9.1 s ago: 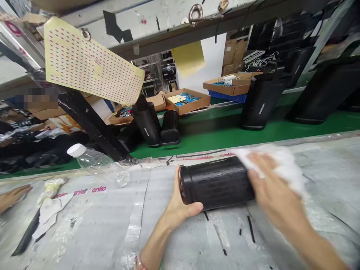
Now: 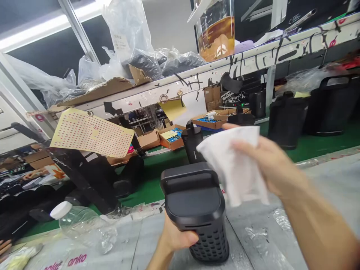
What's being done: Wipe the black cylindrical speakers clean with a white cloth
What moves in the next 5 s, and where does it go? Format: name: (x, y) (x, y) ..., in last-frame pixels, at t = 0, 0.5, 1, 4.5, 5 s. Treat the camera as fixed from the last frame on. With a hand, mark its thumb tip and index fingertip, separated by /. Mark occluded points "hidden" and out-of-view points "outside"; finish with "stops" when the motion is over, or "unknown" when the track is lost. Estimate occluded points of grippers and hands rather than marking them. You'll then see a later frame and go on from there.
black cylindrical speaker with handle: (200, 214) (198, 211) (184, 191) (203, 195) (201, 197)
white wiping cloth: (236, 164) (266, 195) (191, 174) (226, 160) (221, 180)
left hand: (200, 237)/(207, 201) (199, 232)/(200, 191) (195, 195)/(152, 179) (219, 222)/(177, 174) (217, 216)/(179, 173)
right hand: (228, 137)/(220, 130) (241, 169)/(232, 175) (197, 170)/(185, 161) (221, 156)/(214, 165) unknown

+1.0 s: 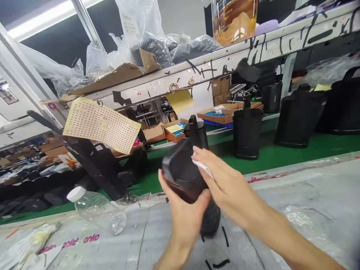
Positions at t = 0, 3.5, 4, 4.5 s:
black cylindrical speaker with handle: (192, 184) (213, 188) (211, 190) (187, 186)
white wiping cloth: (202, 167) (241, 153) (236, 173) (229, 200)
left hand: (204, 188)/(160, 170) (229, 215)/(187, 166) (227, 210)/(188, 165) (198, 201)/(183, 170)
right hand: (209, 163)/(196, 153) (237, 149)/(226, 159) unknown

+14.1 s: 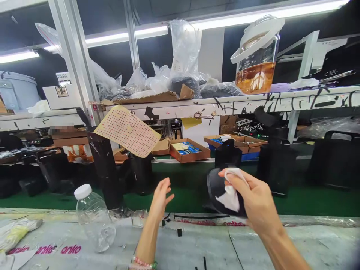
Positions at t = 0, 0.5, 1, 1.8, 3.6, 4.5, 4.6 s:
black cylindrical speaker with handle: (224, 192) (217, 185) (205, 187) (227, 216) (232, 239) stops
white wiping cloth: (232, 189) (279, 178) (270, 184) (265, 191) (267, 212) stops
left hand: (170, 179)/(171, 179) (167, 179)/(170, 178) (155, 176)/(157, 175) (173, 195)/(172, 188) (189, 246)/(179, 209) (184, 241)/(179, 210) (185, 243)/(180, 210)
right hand: (232, 173)/(228, 175) (283, 161)/(271, 159) (264, 163)/(257, 166) (250, 180)/(250, 185) (268, 209)/(270, 224) (268, 211)/(273, 224) (268, 211)/(274, 224)

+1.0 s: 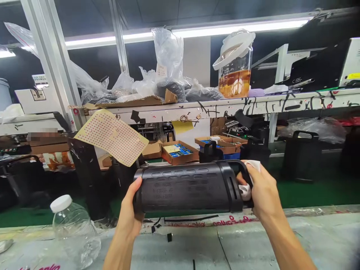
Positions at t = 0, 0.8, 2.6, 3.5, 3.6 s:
black cylindrical speaker with handle: (191, 187) (213, 214) (219, 236) stops
white wiping cloth: (249, 180) (247, 187) (250, 207) stops
left hand: (143, 179)/(145, 178) (160, 198)/(161, 190) (177, 247)/(168, 210) (173, 243)/(169, 212) (174, 245)/(169, 212)
right hand: (243, 161)/(238, 164) (234, 178)/(234, 182) (251, 204)/(253, 218) (251, 206)/(256, 218) (251, 206)/(256, 218)

